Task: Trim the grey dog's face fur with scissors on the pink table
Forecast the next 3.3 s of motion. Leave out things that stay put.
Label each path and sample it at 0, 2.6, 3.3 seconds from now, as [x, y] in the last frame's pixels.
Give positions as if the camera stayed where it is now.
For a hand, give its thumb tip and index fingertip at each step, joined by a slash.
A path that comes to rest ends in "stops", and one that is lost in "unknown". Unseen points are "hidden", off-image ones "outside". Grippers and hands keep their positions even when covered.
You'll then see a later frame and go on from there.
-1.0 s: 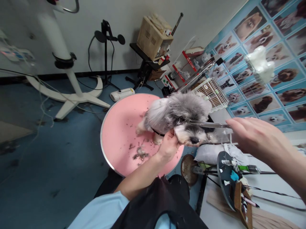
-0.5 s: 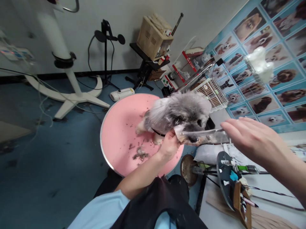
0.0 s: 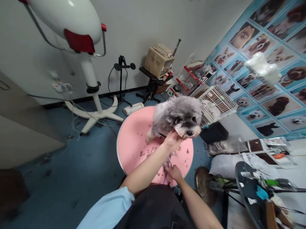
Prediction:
steel grooming scissors: [170, 163] [202, 160] [206, 146]
purple grooming comb: [166, 176] [200, 157] [196, 148]
grey dog: [176, 118] [182, 127] [171, 142]
left hand: [186, 129]/[182, 128] [180, 131]/[174, 133] [167, 158]/[165, 147]
right hand: [167, 167]/[170, 170] [196, 159]/[194, 163] [197, 145]/[198, 148]

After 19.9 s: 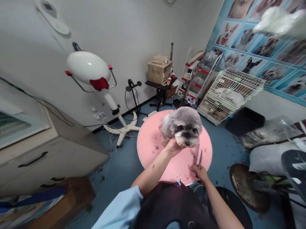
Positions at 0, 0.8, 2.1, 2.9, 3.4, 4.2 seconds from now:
steel grooming scissors: [200, 161] [190, 160] [197, 150] [201, 151] [203, 151] [205, 149]
purple grooming comb: [197, 155] [180, 161] [180, 125] [181, 123] [184, 124] [186, 122]
grey dog: [182, 126] [180, 119] [184, 119] [186, 119] stops
left hand: [185, 138]/[185, 135] [187, 133]/[185, 141] [190, 133]/[187, 141] [193, 134]/[191, 142] [195, 132]/[196, 140] [196, 133]/[197, 140]
right hand: [191, 163]/[194, 168] [188, 160]/[187, 158] [189, 147]/[187, 141] [186, 139]/[184, 139] [195, 150]/[192, 142] [196, 148]/[195, 143]

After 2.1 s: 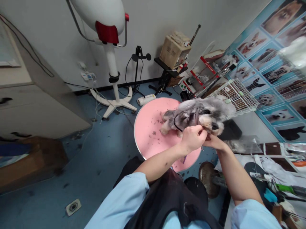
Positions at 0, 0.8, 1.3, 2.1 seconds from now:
steel grooming scissors: [202, 147] [205, 149] [207, 150] [210, 149]
left hand: [204, 131]/[200, 137] [206, 132]/[203, 139] [209, 132]/[208, 139] [209, 132]/[209, 139]
right hand: [196, 143]/[192, 137] [194, 134]/[189, 134] [201, 147]/[196, 138] [203, 146]/[200, 141]

